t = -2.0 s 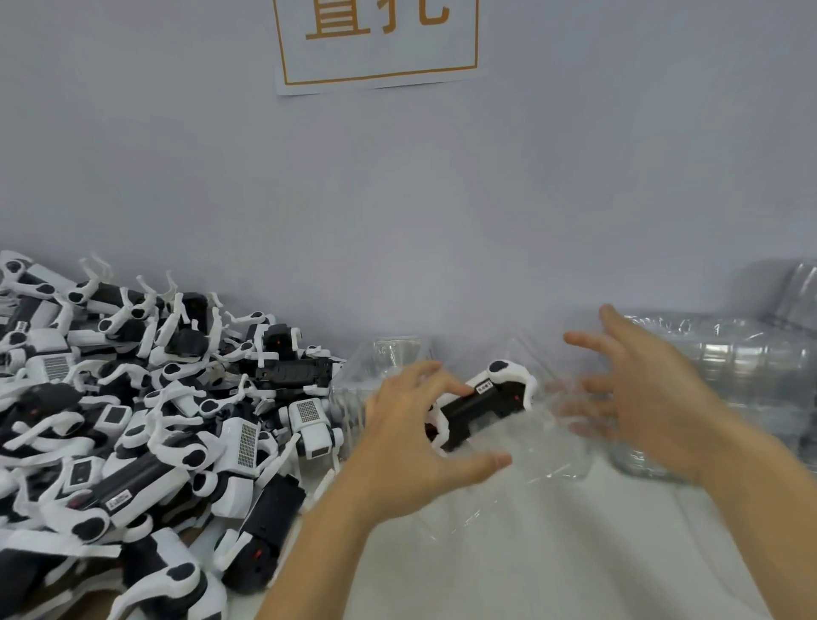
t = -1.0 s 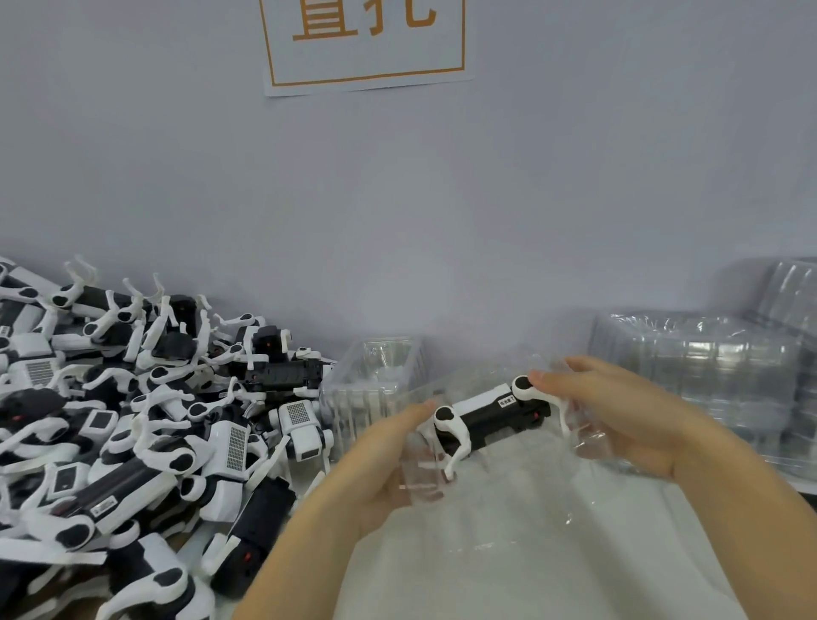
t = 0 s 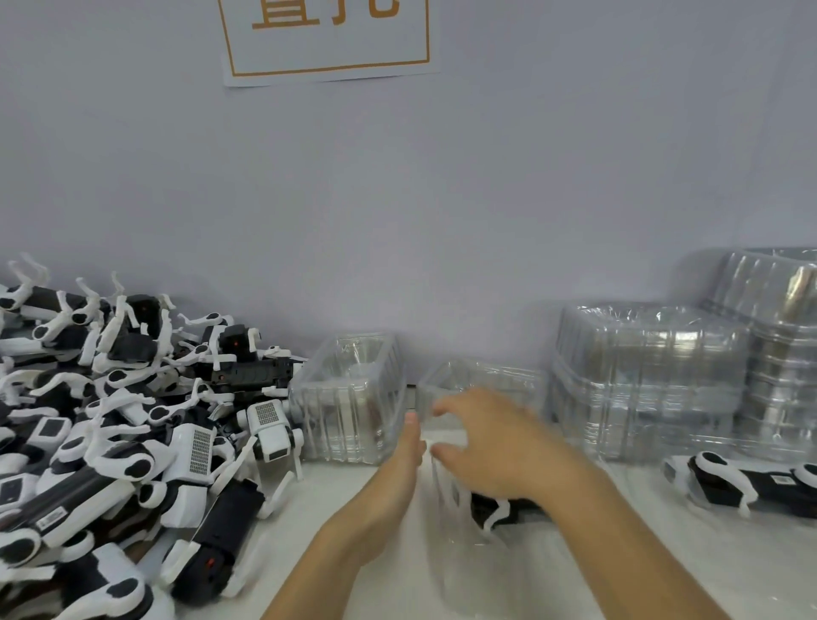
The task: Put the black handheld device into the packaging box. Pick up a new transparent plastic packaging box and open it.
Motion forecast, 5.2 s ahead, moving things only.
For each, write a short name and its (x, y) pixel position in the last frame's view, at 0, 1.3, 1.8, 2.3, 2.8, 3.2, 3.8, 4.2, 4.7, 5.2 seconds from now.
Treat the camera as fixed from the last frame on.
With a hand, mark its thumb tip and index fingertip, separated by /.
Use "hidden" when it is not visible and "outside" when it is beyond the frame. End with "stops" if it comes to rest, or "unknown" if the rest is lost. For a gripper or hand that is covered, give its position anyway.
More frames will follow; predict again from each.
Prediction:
black and white robot dog toy: (508, 506) (721, 483) stops
clear plastic packaging tray: (504, 524) (723, 511) stops
clear plastic packaging tray: (485, 386) (485, 386) (485, 386) (485, 386) (453, 367) (411, 358) (473, 342) (539, 282) (527, 299) (507, 301)
clear plastic packaging tray: hidden hidden hidden hidden hidden hidden (397, 362) (465, 422) (480, 434) (432, 405)
left hand: (413, 408)/(441, 432) (392, 438)/(414, 442) (394, 438)/(416, 441) (398, 440)/(419, 443) (425, 410)/(435, 407) (416, 386)/(420, 395) (377, 389)/(394, 387) (418, 437)/(434, 449) (504, 463)/(498, 516) (432, 423)/(450, 420)
right hand: (426, 438)/(423, 402) (604, 446)/(561, 438) (626, 436)/(582, 423) (479, 432)/(483, 394) (479, 369)/(482, 373) (444, 374)/(444, 376) (501, 350)/(496, 351) (566, 291)/(564, 292) (555, 300)/(550, 304) (558, 312)/(546, 312)

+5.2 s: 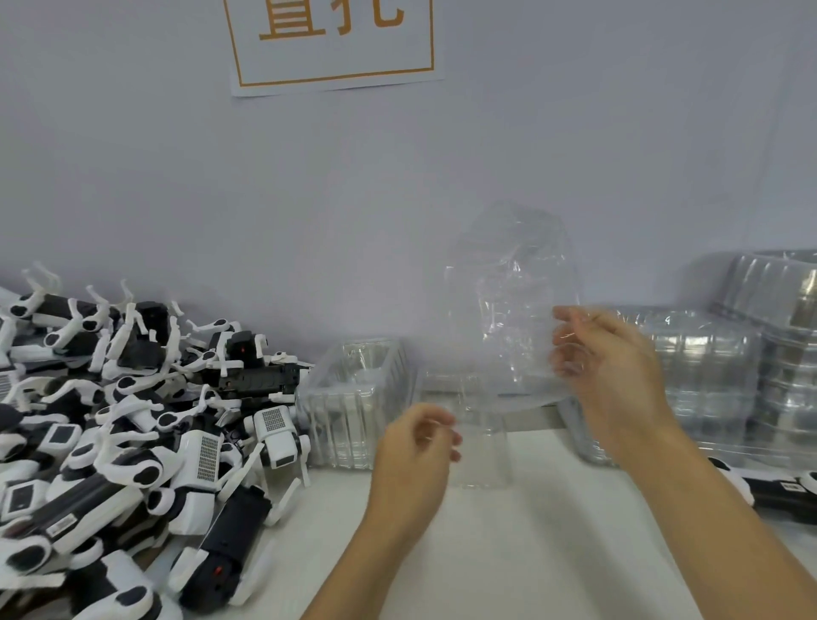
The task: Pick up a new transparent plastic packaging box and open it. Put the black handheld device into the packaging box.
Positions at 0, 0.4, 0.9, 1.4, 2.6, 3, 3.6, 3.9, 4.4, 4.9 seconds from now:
clear plastic packaging tray: (514, 307) (449, 363) (437, 371) (467, 470) (457, 536) stops
black and white robot dog toy: (276, 436) (276, 436) (276, 436) hidden (272, 426) (267, 398) (312, 354) (388, 375) (422, 367) (452, 396)
left hand: (438, 430)/(457, 426) (409, 375)/(409, 374) (396, 379)/(394, 365) (287, 393)/(293, 379) (259, 446)/(276, 408) (231, 415)/(253, 386) (240, 363)/(258, 334) (329, 365)/(336, 344) (359, 339)/(382, 334) (389, 373)/(405, 373)
right hand: (566, 317)/(553, 317) (508, 345)/(482, 356) (506, 349)/(477, 360) (464, 449)/(462, 439) (449, 484)/(438, 463) (443, 478)/(432, 462) (413, 388)/(412, 354) (429, 349)/(411, 351) (465, 350)/(431, 355) (449, 423)/(455, 401)

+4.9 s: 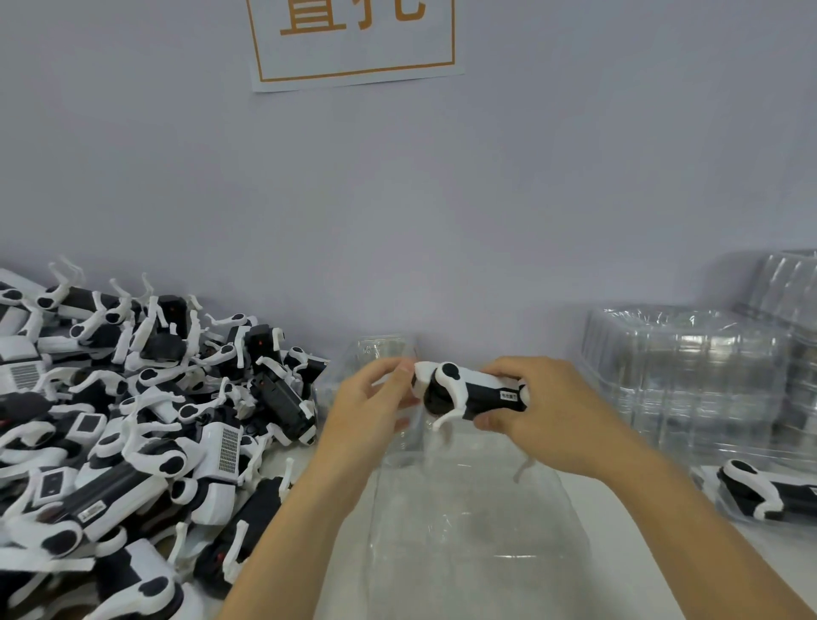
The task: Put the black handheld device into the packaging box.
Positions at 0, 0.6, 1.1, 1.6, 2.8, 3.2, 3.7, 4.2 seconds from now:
clear plastic packaging tray: (479, 533) (476, 531) (472, 518) stops
black and white robot dog toy: (472, 392) (459, 444) (459, 464) (464, 466) (463, 471) (463, 473) (463, 474) (462, 479)
left hand: (409, 369)/(425, 369) (409, 460)/(427, 457) (416, 432)/(428, 440) (409, 436)/(422, 439) (410, 434)/(419, 441) (411, 441)/(418, 439) (413, 452)/(418, 438) (401, 479)/(415, 443)
right hand: (469, 420)/(475, 398) (459, 471)/(465, 452) (457, 491)/(454, 460) (469, 484)/(439, 457) (472, 482)/(438, 463) (470, 482)/(438, 463) (466, 481)/(432, 453) (467, 485)/(437, 451)

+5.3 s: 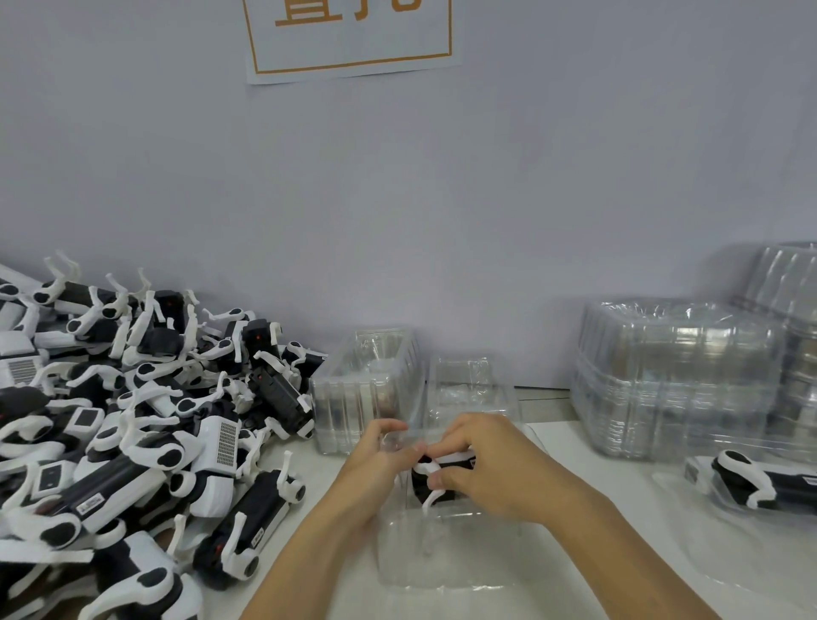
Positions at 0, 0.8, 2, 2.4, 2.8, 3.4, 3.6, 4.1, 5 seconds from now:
clear plastic packaging tray: (470, 508) (472, 504) (471, 512) (470, 511) (472, 507) (473, 505) (474, 505) (474, 512) (488, 501)
black and white robot dog toy: (457, 477) (466, 474) (458, 476) (458, 478) (463, 478) (467, 476) (467, 475) (464, 479) (484, 480)
left hand: (432, 445)/(415, 426) (421, 449)/(416, 431) (409, 445)/(419, 433) (399, 441)/(416, 429) (401, 440)/(416, 428) (399, 439)/(416, 425) (399, 439)/(416, 426) (397, 425)/(413, 415) (508, 531)/(494, 451)
right hand: (423, 475)/(411, 457) (494, 454)/(497, 442) (416, 467)/(413, 440) (422, 472)/(413, 446) (452, 466)/(436, 439) (495, 460)/(491, 454) (489, 454)/(484, 448) (449, 453)/(425, 456) (509, 380)/(491, 381)

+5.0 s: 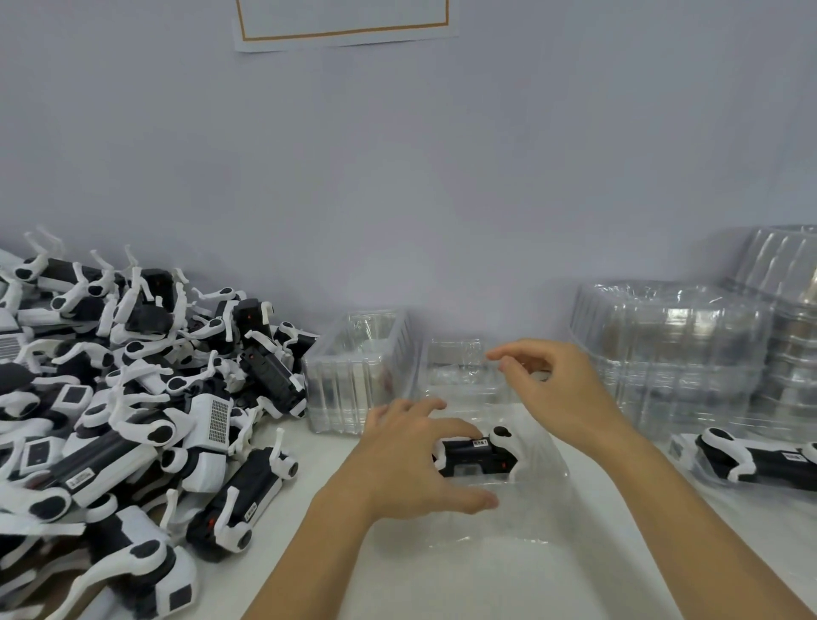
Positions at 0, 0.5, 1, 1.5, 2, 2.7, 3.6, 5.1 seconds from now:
clear plastic packaging tray: (479, 476) (453, 383) (368, 335) (369, 333) (401, 338) (428, 345) (480, 431) (507, 473)
black and white robot dog toy: (475, 455) (448, 388) (382, 339) (382, 335) (415, 341) (437, 357) (475, 409) (498, 450)
left hand: (497, 503)/(485, 428) (437, 378)/(451, 371) (316, 327)/(400, 340) (316, 329)/(398, 337) (356, 323)/(401, 338) (385, 336)/(424, 344) (506, 465)/(488, 389) (470, 526)/(478, 419)
right hand: (501, 359)/(483, 359) (589, 320)/(568, 299) (401, 375)/(396, 358) (405, 382)/(397, 362) (444, 330)/(437, 329) (456, 317)/(461, 304) (525, 332)/(522, 366) (525, 415)/(538, 412)

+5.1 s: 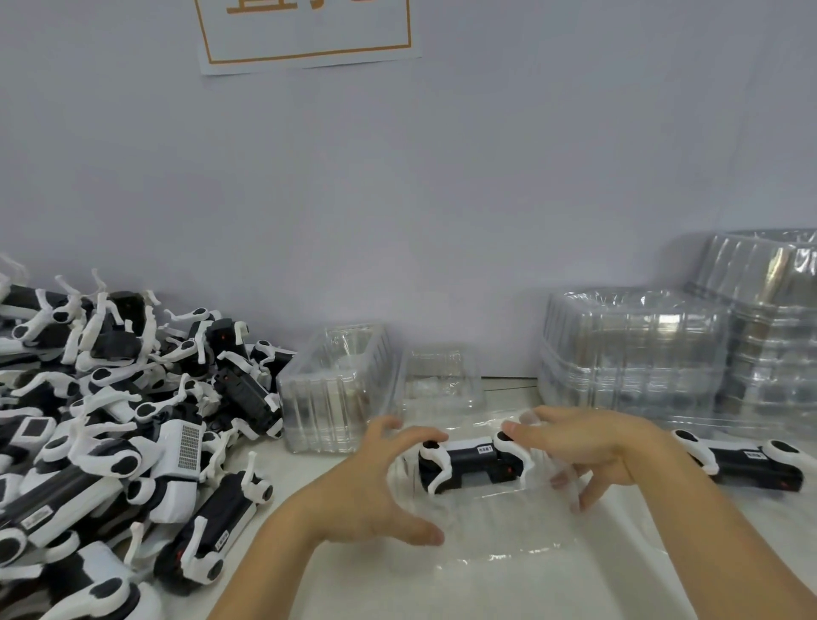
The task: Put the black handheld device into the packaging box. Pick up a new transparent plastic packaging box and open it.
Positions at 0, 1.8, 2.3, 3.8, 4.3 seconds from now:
clear plastic packaging tray: (483, 486) (496, 471) hidden (730, 489) (730, 489)
black and white robot dog toy: (472, 463) hidden hidden (728, 461) (728, 461)
left hand: (445, 543)/(451, 433) (517, 509)/(504, 430) unknown
right hand: (498, 426)/(513, 421) (425, 297)/(405, 257) unknown

